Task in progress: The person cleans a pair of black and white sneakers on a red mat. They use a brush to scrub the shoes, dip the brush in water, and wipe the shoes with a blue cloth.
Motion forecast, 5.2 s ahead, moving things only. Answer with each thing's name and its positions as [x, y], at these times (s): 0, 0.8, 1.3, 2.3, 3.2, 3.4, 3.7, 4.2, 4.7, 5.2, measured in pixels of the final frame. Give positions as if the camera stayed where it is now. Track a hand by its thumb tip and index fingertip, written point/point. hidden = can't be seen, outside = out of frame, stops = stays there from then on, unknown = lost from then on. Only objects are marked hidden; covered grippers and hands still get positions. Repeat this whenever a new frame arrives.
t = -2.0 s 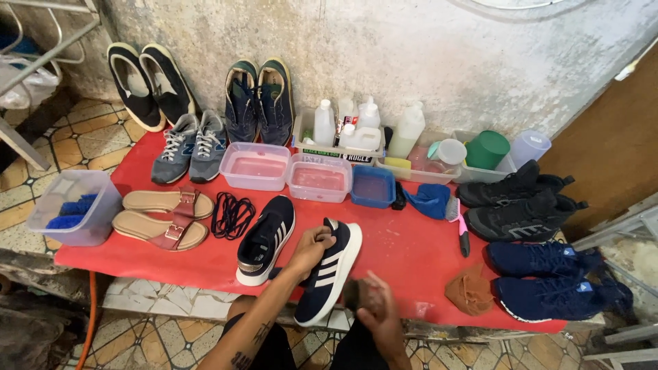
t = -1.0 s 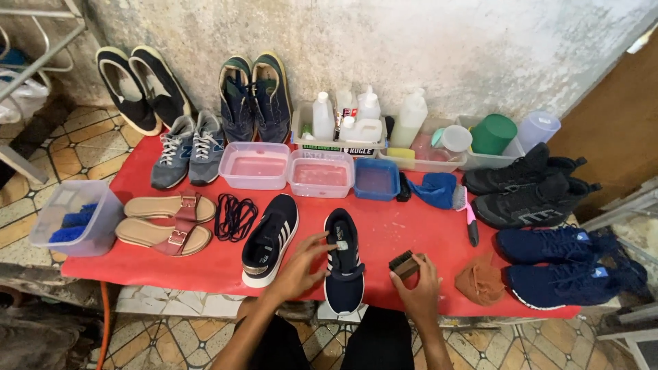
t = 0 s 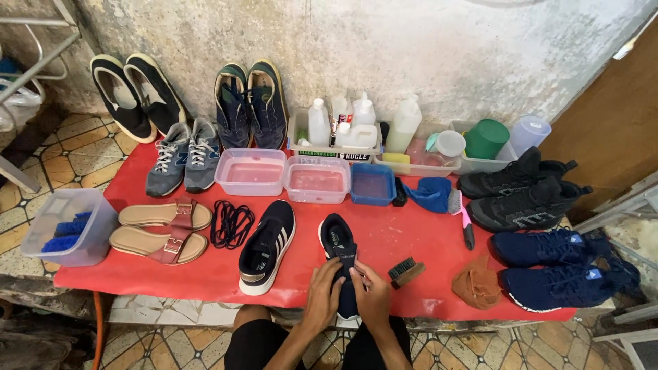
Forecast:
black sneaker with white stripes: [340, 263] [339, 268] [339, 268] [339, 266] [335, 246] [336, 245] [336, 244] [330, 242] stops
wooden scrub brush: [406, 272] [406, 272] [406, 272] [406, 272] [406, 272] [404, 271] [401, 271] [372, 193] [318, 163] [307, 164]
left hand: [341, 277]/[343, 264] [336, 272]/[334, 266] [336, 273]/[332, 267] [338, 274]/[339, 261] [339, 310]/[328, 257] [337, 302]/[328, 258] [340, 293]/[331, 253] [336, 290]/[327, 250] stops
right hand: [353, 271]/[355, 261] [339, 264]/[341, 262] [338, 262]/[346, 257] [342, 275]/[346, 246] [373, 259]/[398, 236] [396, 281]/[423, 254] [391, 288]/[411, 260] [366, 211]/[388, 185] [316, 176]/[329, 164] [307, 168]/[322, 165]

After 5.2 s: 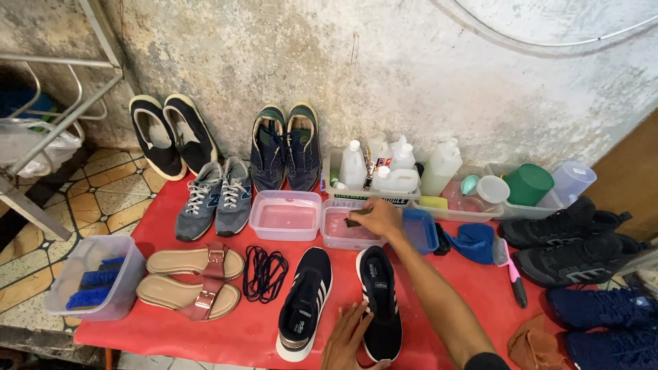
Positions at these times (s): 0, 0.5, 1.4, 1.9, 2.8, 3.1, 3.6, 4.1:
wooden scrub brush: [358, 217] [363, 218] [406, 335] [399, 355] [410, 339] [413, 339] [410, 353] [416, 334]
left hand: [392, 361]/[371, 312] [392, 362]/[372, 313] outside/[378, 309] outside/[381, 313] outside/[382, 312] stops
right hand: [350, 215]/[362, 211] [351, 220]/[363, 215] [384, 346]/[400, 314] outside/[389, 337] [391, 347]/[404, 319] [396, 350]/[405, 319] outside/[398, 334] [396, 341]/[412, 315]

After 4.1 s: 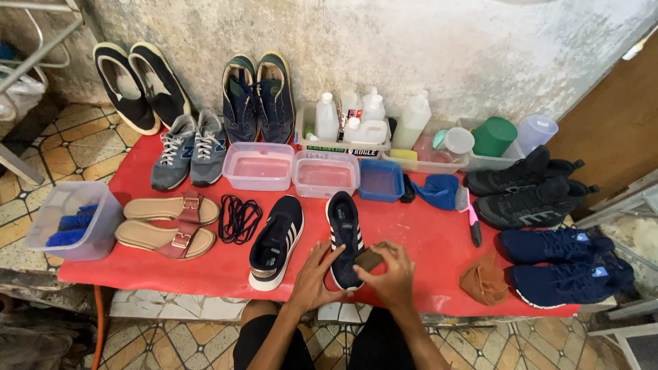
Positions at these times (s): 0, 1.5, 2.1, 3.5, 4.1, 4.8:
wooden scrub brush: [369, 259] [343, 268] [347, 279] [369, 268] [368, 277] [378, 266]
right hand: [356, 271]/[372, 249] [328, 278]/[340, 261] [338, 297]/[344, 269] [358, 281]/[371, 257] [359, 291]/[364, 262] [365, 280]/[381, 254]

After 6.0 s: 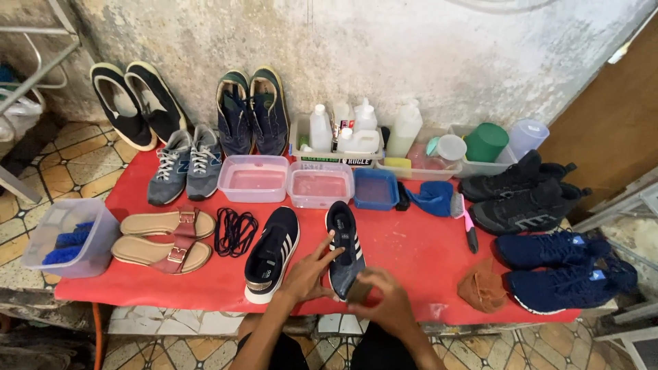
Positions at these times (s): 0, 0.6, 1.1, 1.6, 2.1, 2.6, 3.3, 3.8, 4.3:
wooden scrub brush: [359, 291] [359, 299] [360, 295] [360, 279] [344, 289] [339, 288] [353, 269] [345, 285] [345, 301]
left hand: [336, 302]/[342, 249] [338, 302]/[342, 249] [337, 302]/[342, 250] [319, 278]/[342, 251] [312, 275]/[341, 251] [317, 274]/[341, 252] [322, 262]/[344, 251] [332, 256]/[339, 251] [320, 266]/[340, 255]
right hand: [350, 309]/[359, 277] [352, 319]/[357, 287] [348, 313]/[360, 284] [344, 293]/[360, 267] [335, 299]/[338, 286] [327, 304]/[338, 280] [338, 281]/[357, 260] [332, 301]/[341, 279] [338, 324]/[343, 291]

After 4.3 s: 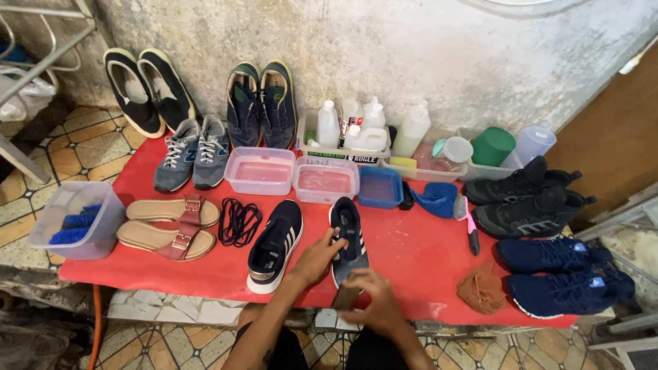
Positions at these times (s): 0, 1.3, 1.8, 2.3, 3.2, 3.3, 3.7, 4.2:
wooden scrub brush: [347, 296] [352, 285] [355, 274] [360, 271] [347, 267] [335, 284] [348, 272] [336, 295]
left hand: [323, 260]/[343, 251] [332, 260]/[346, 247] [337, 261]/[346, 249] [337, 259]/[345, 246] [335, 256]/[349, 247] stops
right hand: [339, 318]/[344, 286] [340, 305]/[349, 275] [345, 283]/[355, 263] [347, 279]/[365, 259] [336, 278]/[348, 257] [326, 302]/[333, 278] [336, 285]/[346, 264] [330, 317]/[330, 288]

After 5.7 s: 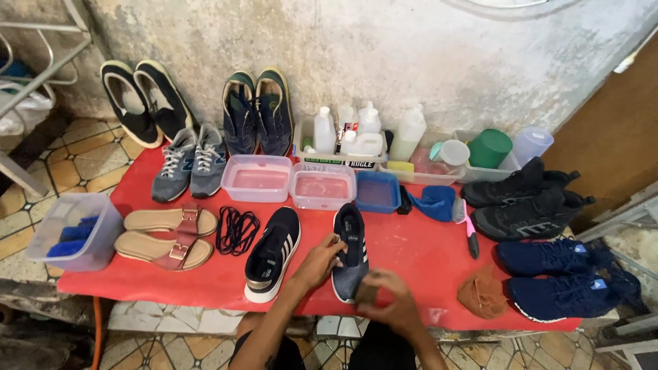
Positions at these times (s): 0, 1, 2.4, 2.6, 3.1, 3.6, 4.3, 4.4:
wooden scrub brush: [367, 292] [357, 270] [376, 277] [371, 290] [358, 289] [368, 270] [335, 288] [352, 270]
right hand: [360, 310]/[364, 280] [342, 278]/[360, 258] [365, 294]/[376, 268] [367, 310]/[369, 282] [347, 307]/[355, 279] [354, 278]/[370, 264] [324, 302]/[336, 279] [339, 280]/[354, 260]

